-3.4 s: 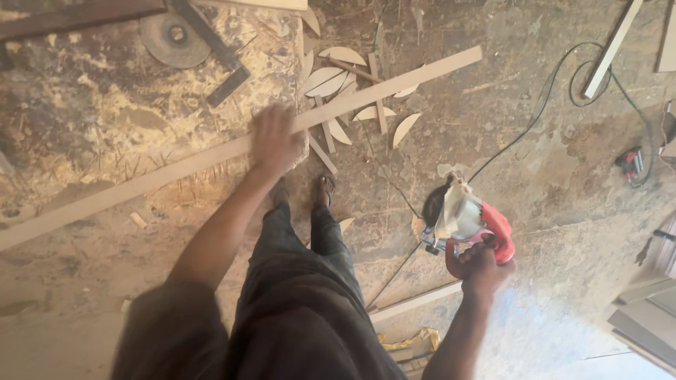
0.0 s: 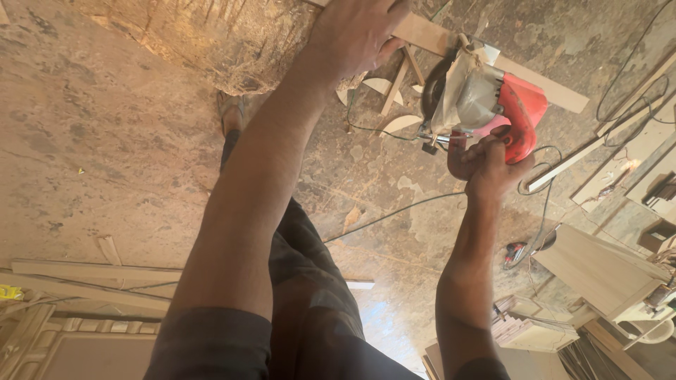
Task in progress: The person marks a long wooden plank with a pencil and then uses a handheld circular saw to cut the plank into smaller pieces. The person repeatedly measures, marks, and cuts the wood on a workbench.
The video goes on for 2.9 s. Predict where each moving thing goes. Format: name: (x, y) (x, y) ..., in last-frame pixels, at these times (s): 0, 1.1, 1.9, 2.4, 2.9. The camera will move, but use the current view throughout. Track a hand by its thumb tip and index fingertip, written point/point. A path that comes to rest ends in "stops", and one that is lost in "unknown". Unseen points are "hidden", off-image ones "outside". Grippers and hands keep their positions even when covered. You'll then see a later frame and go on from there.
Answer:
red handheld circular saw: (484, 106) (486, 90) (534, 125) (483, 211) (461, 228)
flat wooden plank: (423, 34) outside outside outside outside
left hand: (399, 45)/outside (398, 46)/(396, 1) (391, 58)/outside outside (324, 27)/outside
right hand: (493, 138)/(496, 130) (495, 129)/(499, 113) (542, 151)/(556, 123) (495, 237)/(494, 227) (468, 254)/(471, 243)

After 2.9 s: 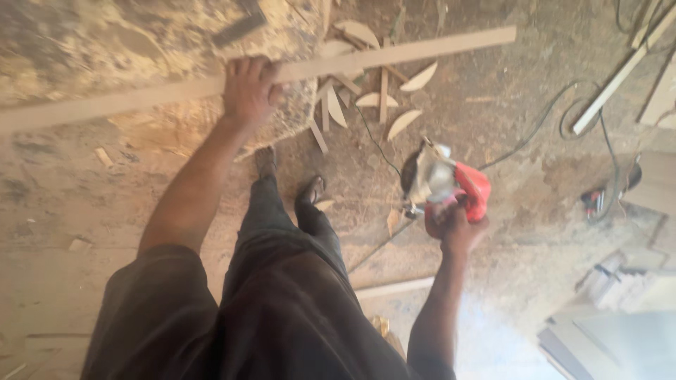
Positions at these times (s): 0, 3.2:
red handheld circular saw: (444, 186) (418, 76)
right hand: (457, 205)/(457, 195) (437, 98)/(437, 91)

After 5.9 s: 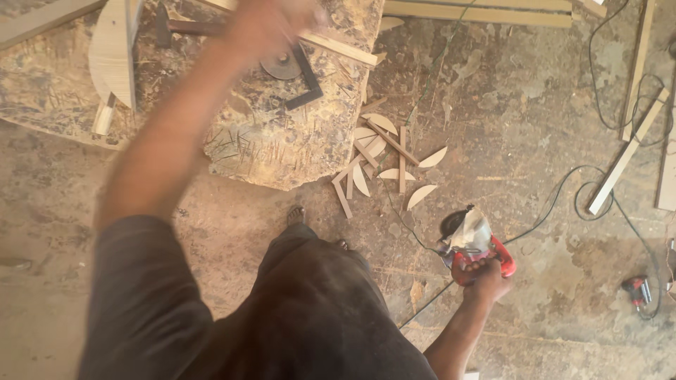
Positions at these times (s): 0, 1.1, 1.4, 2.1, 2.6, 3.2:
red handheld circular saw: (475, 245) (512, 194) (511, 173) (508, 206) (497, 253) (472, 287)
flat wooden plank: hidden (244, 124) (243, 124) (253, 137) (261, 105) (291, 106)
left hand: (307, 27)/(292, 16) (296, 138)/(300, 119) (286, 141)/(284, 121) (259, 143)/(255, 124) (256, 83)/(246, 88) (276, 91)/(295, 75)
right hand: (486, 258)/(485, 255) (533, 201)/(527, 200) (531, 182)/(528, 182) (531, 217)/(524, 212) (516, 267)/(512, 265) (493, 308)/(487, 302)

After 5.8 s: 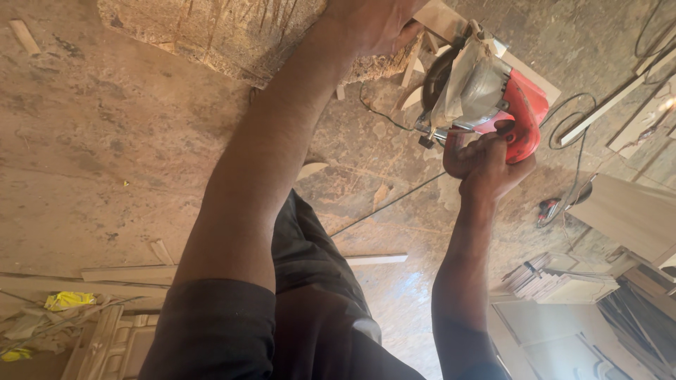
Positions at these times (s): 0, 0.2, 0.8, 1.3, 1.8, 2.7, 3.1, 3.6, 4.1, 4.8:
red handheld circular saw: (483, 97) (482, 95) (496, 85) (513, 61) (579, 69) hidden outside outside stops
flat wooden plank: hidden (432, 12) outside outside outside outside outside outside (489, 83) hidden
right hand: (494, 136)/(501, 123) (494, 134)/(500, 121) (495, 128)/(500, 114) (508, 110)/(512, 96) (559, 105)/(563, 92) unknown

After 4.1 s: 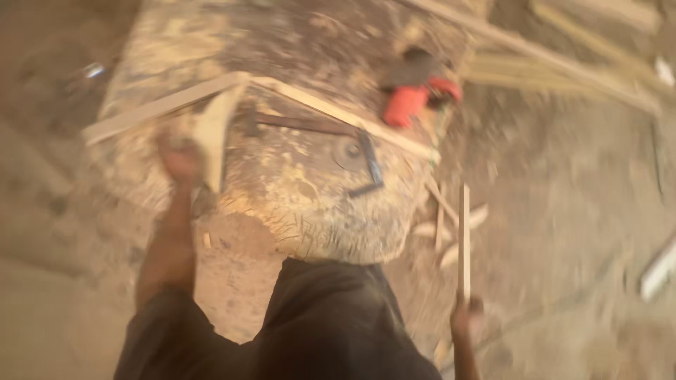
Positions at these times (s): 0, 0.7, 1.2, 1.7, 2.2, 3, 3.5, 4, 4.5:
long wooden strip: (528, 50) (528, 50) (528, 50) (528, 50) outside (298, 138) (245, 259) (284, 254) (338, 257)
short wooden strip: (164, 107) (148, 111) (142, 134) hidden hidden (224, 264) (188, 272) (203, 285) (304, 257)
left hand: (194, 137)/(167, 121) (159, 144)/(132, 114) (143, 152)/(126, 155) unknown
right hand: (461, 285)/(467, 292) (391, 310)/(404, 311) (434, 286)/(448, 287) (520, 100)/(548, 83) (529, 47)/(545, 35) (453, 216)/(457, 204) (350, 274)/(363, 257) (336, 252)/(344, 236) (390, 258)/(406, 241)

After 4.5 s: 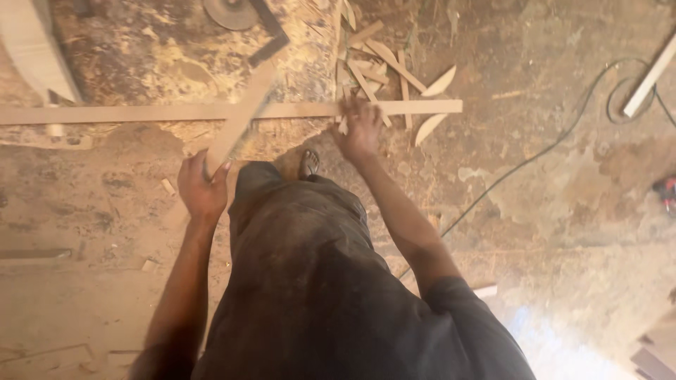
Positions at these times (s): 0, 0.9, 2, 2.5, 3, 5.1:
long wooden strip: (227, 111) (158, 130) (208, 129) (206, 130) (204, 125) (195, 116)
short wooden strip: (224, 142) (310, 125) (342, 116) (352, 119) (349, 116) (339, 110)
left hand: (225, 164)/(207, 149) (205, 135)/(204, 109) (309, 127)/(322, 107) (324, 131)/(326, 109) (330, 123)/(331, 103) (314, 117)/(315, 95)
right hand: (327, 121)/(338, 93) (416, 117)/(437, 114) (404, 113)/(404, 109) (407, 117)/(407, 112) (415, 112)/(413, 110) (574, 204)/(589, 216)

